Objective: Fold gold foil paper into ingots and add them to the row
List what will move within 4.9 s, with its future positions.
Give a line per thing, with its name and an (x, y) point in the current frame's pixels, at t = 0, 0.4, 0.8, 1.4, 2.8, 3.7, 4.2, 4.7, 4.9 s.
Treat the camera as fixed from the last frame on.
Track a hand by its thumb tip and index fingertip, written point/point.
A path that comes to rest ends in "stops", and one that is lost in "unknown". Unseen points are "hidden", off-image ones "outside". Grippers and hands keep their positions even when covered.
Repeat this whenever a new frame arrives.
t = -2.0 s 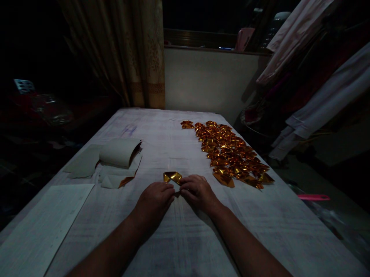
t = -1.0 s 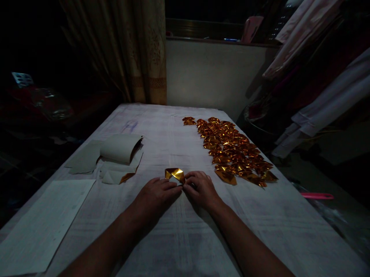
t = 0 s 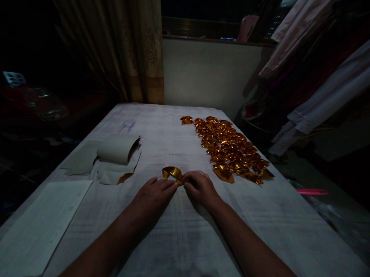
left hand: (166, 193)/(179, 187) (168, 193)/(179, 186) (168, 194)/(180, 185) (167, 194)/(179, 185) (169, 194)/(178, 190) (158, 181)/(163, 178) (160, 186)/(163, 180) (161, 189)/(163, 181) (163, 189)/(163, 182)
right hand: (187, 184)/(182, 180) (183, 183)/(180, 182) (181, 182)/(181, 185) (185, 179)/(182, 180) (179, 181)/(181, 180) (179, 182)/(176, 180) (175, 188)/(171, 183) (169, 194)/(173, 184) (169, 190)/(173, 184)

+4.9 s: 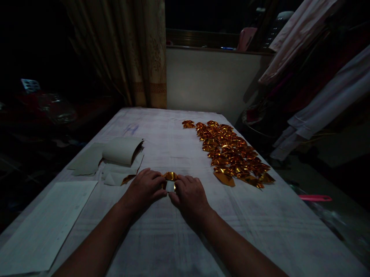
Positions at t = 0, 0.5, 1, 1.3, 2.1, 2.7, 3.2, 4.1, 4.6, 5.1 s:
gold foil paper piece: (171, 182) (171, 181) (170, 180) (169, 179) (169, 179) (169, 180) (169, 179) (170, 182) (171, 185) (175, 187)
left hand: (165, 191)/(165, 184) (164, 186)/(166, 184) (166, 186)/(169, 184) (166, 185)/(166, 185) (162, 180)/(162, 181) (162, 180)/(167, 176) (158, 184)/(166, 176) (159, 187)/(168, 181) (162, 186)/(165, 185) (166, 186)/(165, 189)
right hand: (171, 192)/(175, 186) (173, 188)/(175, 187) (174, 193)/(172, 184) (177, 186)/(173, 183) (178, 182)/(176, 182) (175, 181)/(171, 175) (172, 191)/(174, 174) (173, 195)/(172, 181) (178, 192)/(174, 184) (184, 184)/(181, 181)

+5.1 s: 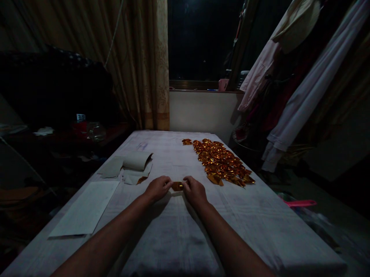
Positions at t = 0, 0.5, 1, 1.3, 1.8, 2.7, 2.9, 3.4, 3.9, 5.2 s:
left hand: (171, 184)/(170, 188) (168, 185)/(168, 184) (175, 190)/(178, 182) (171, 196)/(173, 185) (175, 195)/(180, 186) (171, 197)/(175, 189) (170, 198)/(174, 190) (170, 187)/(170, 183) (172, 188)/(172, 186) (170, 180)/(170, 180)
right hand: (184, 183)/(182, 182) (177, 191)/(176, 181) (179, 195)/(180, 183) (180, 195)/(180, 184) (181, 194)/(180, 183) (181, 196)/(181, 185) (180, 196)/(180, 185) (182, 192)/(180, 185) (187, 182)/(184, 180) (185, 181)/(181, 181)

